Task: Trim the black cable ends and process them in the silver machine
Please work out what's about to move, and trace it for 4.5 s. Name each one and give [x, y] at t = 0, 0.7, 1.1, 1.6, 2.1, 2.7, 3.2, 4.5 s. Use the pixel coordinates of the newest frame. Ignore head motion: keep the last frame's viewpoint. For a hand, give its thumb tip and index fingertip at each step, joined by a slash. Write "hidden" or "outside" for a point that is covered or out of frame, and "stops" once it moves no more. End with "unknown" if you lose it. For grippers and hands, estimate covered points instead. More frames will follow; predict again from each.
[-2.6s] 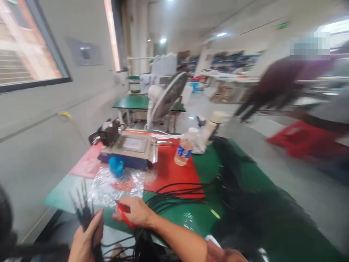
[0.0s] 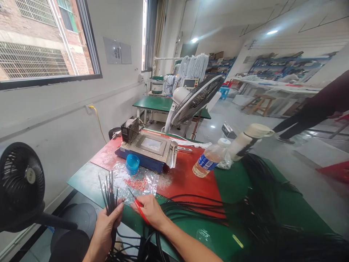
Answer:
bundle of black cables: [111, 207] [116, 210] stops
left hand: [125, 202]/[125, 201] [128, 209]/[129, 216] [130, 210]/[134, 216] [129, 209]/[132, 220] [129, 208]/[132, 217] [129, 208]/[132, 217] [129, 209]/[132, 218] [128, 210]/[131, 215]
right hand: [131, 205]/[141, 213] [129, 208]/[135, 216] [130, 203]/[133, 218] [130, 205]/[133, 219] [131, 201]/[132, 216] [132, 199]/[133, 215] [129, 201]/[131, 218] [128, 205]/[132, 220]

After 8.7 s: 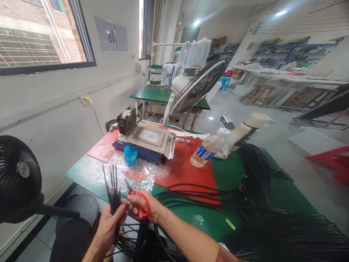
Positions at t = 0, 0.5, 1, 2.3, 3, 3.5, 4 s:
red-handled scissors: [137, 199] [137, 201] [139, 199] [136, 200] [137, 200] [137, 201] [122, 215]
left hand: [127, 204]/[128, 206] [127, 202]/[128, 206] [128, 204]/[128, 205] [124, 203]/[125, 201] [125, 203]/[125, 201] [123, 200]/[123, 195] unknown
right hand: [128, 196]/[131, 209] [126, 195]/[129, 208] [126, 198]/[133, 207] [127, 197]/[130, 209] [125, 201]/[131, 208] [125, 201]/[131, 205] [122, 221]/[118, 217]

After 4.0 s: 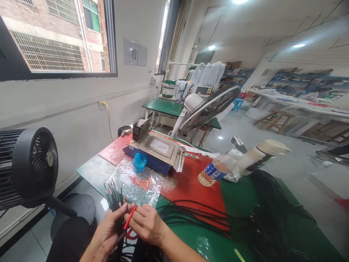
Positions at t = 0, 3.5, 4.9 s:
red-handled scissors: [130, 217] [164, 139] [162, 140]
right hand: [129, 222]/[126, 218] [163, 137]/[164, 140] [161, 138]/[162, 142]

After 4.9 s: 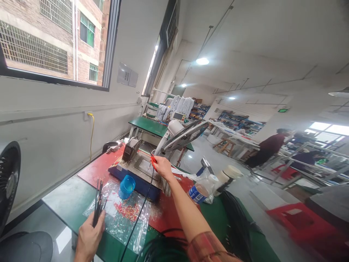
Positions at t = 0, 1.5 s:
red-handled scissors: [153, 162] [142, 187]
single black cable: [140, 212] [127, 227]
right hand: [152, 160]/[153, 164] [138, 183]/[137, 184]

